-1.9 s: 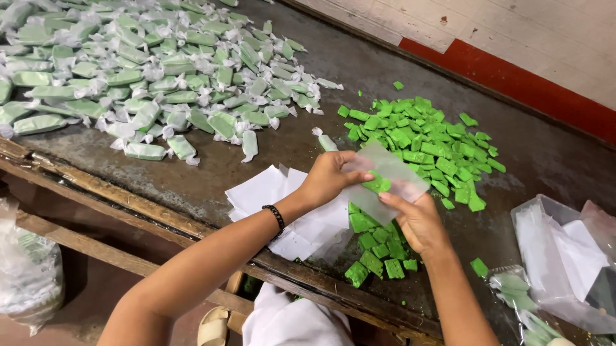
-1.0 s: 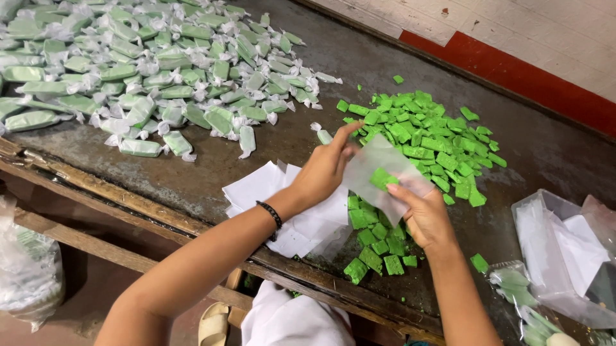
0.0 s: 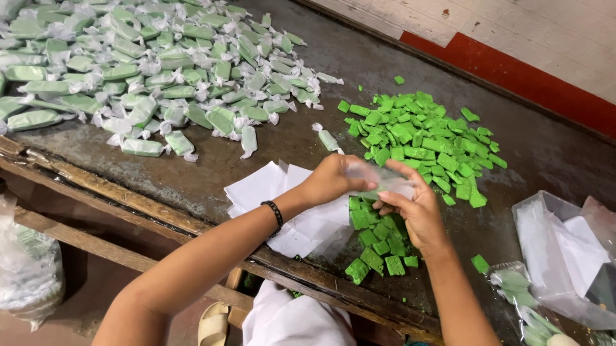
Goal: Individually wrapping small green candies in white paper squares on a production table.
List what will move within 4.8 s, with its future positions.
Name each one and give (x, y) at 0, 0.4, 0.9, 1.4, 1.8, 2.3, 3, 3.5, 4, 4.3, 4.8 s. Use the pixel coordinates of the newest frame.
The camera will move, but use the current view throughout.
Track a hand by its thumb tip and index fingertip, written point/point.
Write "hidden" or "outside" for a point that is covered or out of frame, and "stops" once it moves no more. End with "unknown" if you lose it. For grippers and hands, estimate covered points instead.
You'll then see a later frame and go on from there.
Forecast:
rectangular green candy: hidden hidden hidden hidden hidden hidden hidden (462, 178) (363, 181) (374, 184) (381, 175)
translucent white paper square: hidden hidden hidden (326, 193) (326, 193) (311, 182) (332, 157) (354, 154) (352, 174) (368, 185) (379, 175)
small bunch of green candy pieces: (380, 244) (380, 244) (380, 244) (380, 244) (380, 244) (393, 250) (390, 261) stops
left hand: (383, 192)/(382, 178) (373, 188)/(373, 181) (377, 173)/(359, 193) (334, 128)/(328, 120) (309, 174)/(310, 160) (293, 160)/(296, 151) (309, 141)/(308, 141) (345, 136)/(344, 134) (372, 171)/(366, 153) (369, 183)/(377, 137) (375, 173)/(374, 165)
right hand: (381, 195)/(390, 164) (389, 194)/(397, 188) (400, 181)/(404, 184) (469, 212)/(480, 218) (440, 199)/(448, 197) (372, 191)/(371, 200) (449, 187)/(470, 186) (468, 176)/(476, 171) (368, 181)/(371, 169) (385, 185)/(385, 177) (391, 185)/(394, 179)

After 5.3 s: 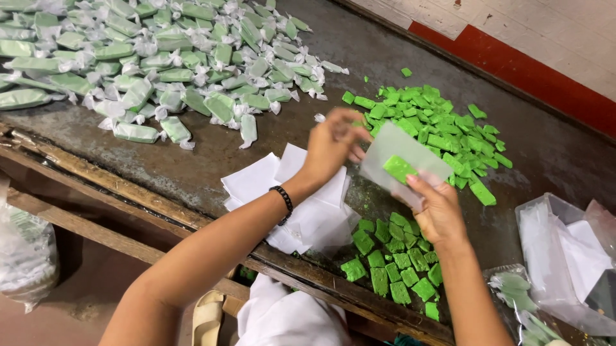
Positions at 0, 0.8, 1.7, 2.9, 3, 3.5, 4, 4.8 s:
rectangular green candy: (400, 170) (393, 185) (411, 175) hidden hidden hidden hidden hidden
translucent white paper square: (403, 165) (399, 179) (414, 173) hidden hidden hidden hidden hidden
rectangular green candy: hidden hidden hidden hidden hidden (413, 196) (404, 170) (390, 167)
translucent white paper square: hidden hidden hidden (318, 169) (318, 169) (321, 167) (324, 157) (388, 168)
left hand: (355, 129)/(363, 117) (402, 181)/(401, 171) (399, 166)/(389, 186) (304, 150)/(286, 131) (298, 151)/(286, 138) (306, 145)/(304, 140) (324, 130)/(322, 130) (388, 166)/(391, 130)
right hand: (409, 179)/(410, 173) (401, 186)/(405, 177) (432, 173)/(445, 178) (393, 172)/(387, 147) (382, 169)/(379, 149) (406, 204)/(412, 188) (414, 178)/(419, 164) (399, 171)/(403, 160)

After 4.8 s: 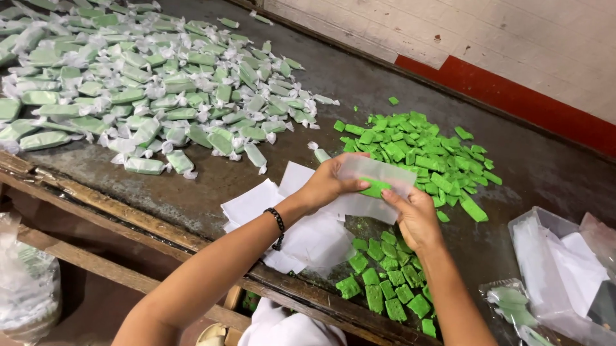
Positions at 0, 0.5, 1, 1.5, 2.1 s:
rectangular green candy: (375, 188) (388, 184) (375, 190) (386, 198) (386, 193)
translucent white paper square: (373, 189) (384, 179) (381, 186) (386, 196) (386, 193)
left hand: (373, 187)/(374, 155) (345, 166)/(351, 137) (373, 187)/(365, 182) (379, 207)/(378, 193) (374, 193)/(371, 193)
right hand: (384, 192)/(388, 181) (396, 189)/(403, 183) (402, 192)/(387, 170) (395, 193)/(394, 192) (400, 191)/(406, 200)

